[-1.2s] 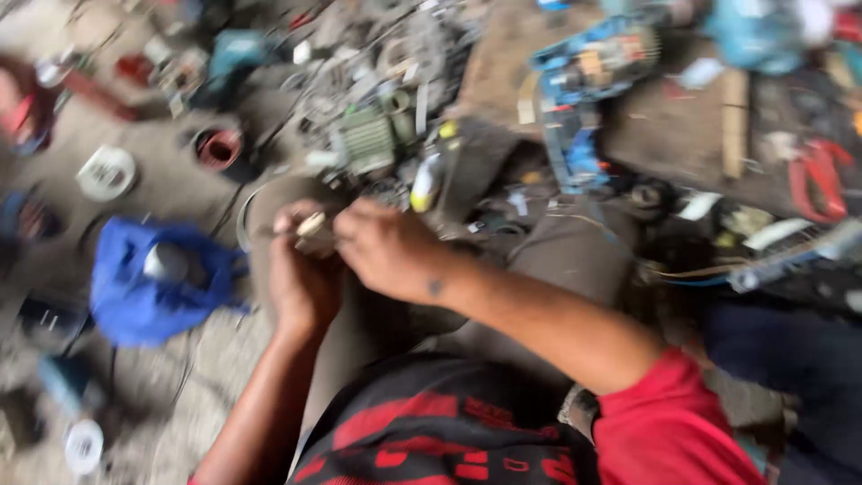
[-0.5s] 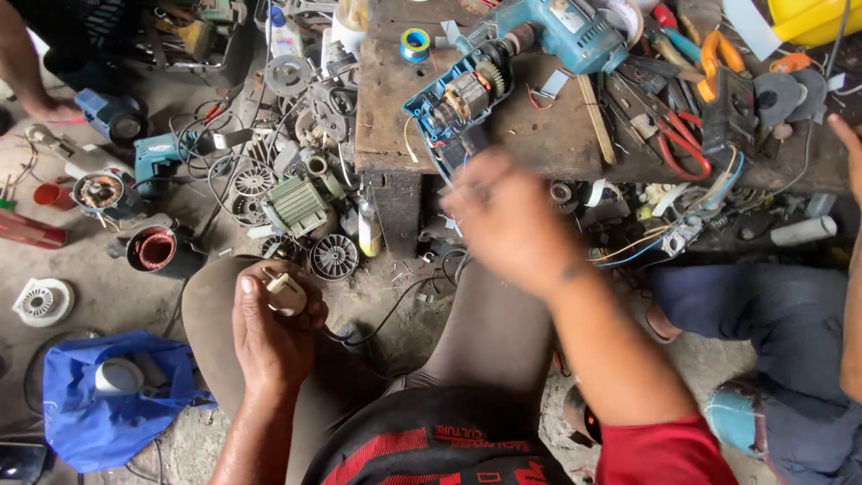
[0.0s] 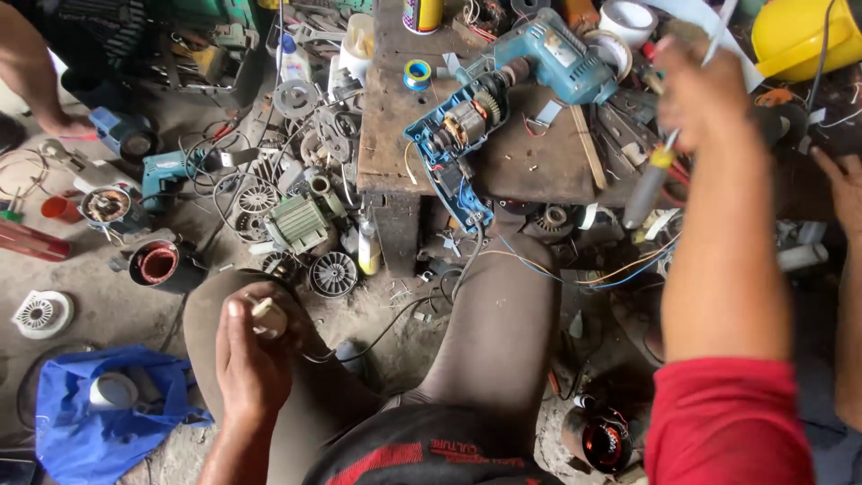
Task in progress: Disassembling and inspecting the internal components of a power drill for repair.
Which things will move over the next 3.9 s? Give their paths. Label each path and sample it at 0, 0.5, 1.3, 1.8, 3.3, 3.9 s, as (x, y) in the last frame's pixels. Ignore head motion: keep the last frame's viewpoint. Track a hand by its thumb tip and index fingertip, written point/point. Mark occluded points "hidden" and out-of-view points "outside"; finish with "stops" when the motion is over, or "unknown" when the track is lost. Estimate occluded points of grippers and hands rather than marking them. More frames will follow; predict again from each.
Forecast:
white electrical plug: (267, 318) (278, 338) (296, 371) (286, 390) (192, 345) (198, 326)
dark drill power cord: (408, 307) (371, 331) (400, 329) (394, 327) (382, 312) hidden
left hand: (234, 301)/(276, 294) (235, 301)/(271, 285) (269, 350)/(259, 371) (256, 374)/(234, 398) (136, 310)/(195, 311) (210, 341)/(172, 287)
right hand: (662, 42)/(659, 64) (552, 108)/(536, 119) (283, 394)/(286, 360) (276, 404)/(286, 376) (245, 358)/(238, 355) (268, 347)/(270, 353)

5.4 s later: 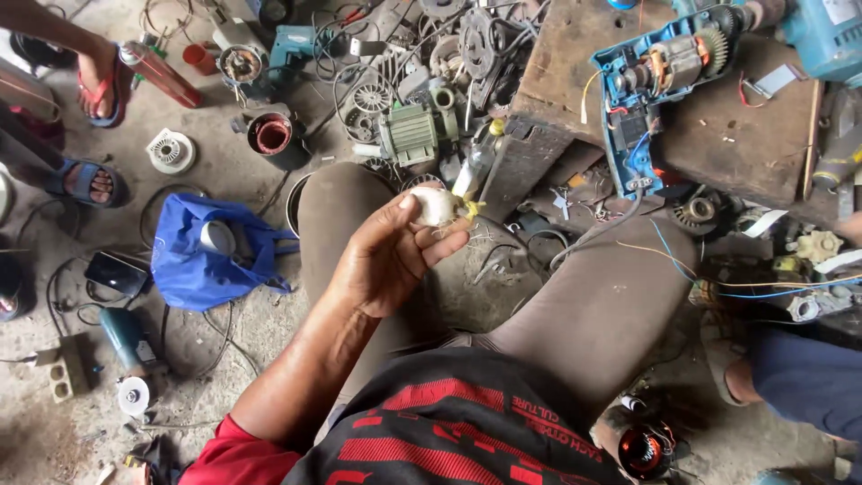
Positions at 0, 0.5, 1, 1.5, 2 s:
white electrical plug: (434, 206) (415, 221) (418, 202) (388, 195) (417, 217)
red-handled cutting pliers: hidden (541, 245) (548, 238) (639, 211) hidden
dark drill power cord: (555, 259) (483, 233) (499, 219) (520, 228) (558, 273)
left hand: (410, 205)/(441, 189) (392, 225)/(419, 205) (406, 204)/(423, 189) (365, 202)/(387, 165) (393, 245)/(401, 190)
right hand: (799, 256)/(773, 255) (506, 274)/(537, 212) (535, 248)/(551, 225) (583, 202)/(596, 193) (758, 140)/(756, 111)

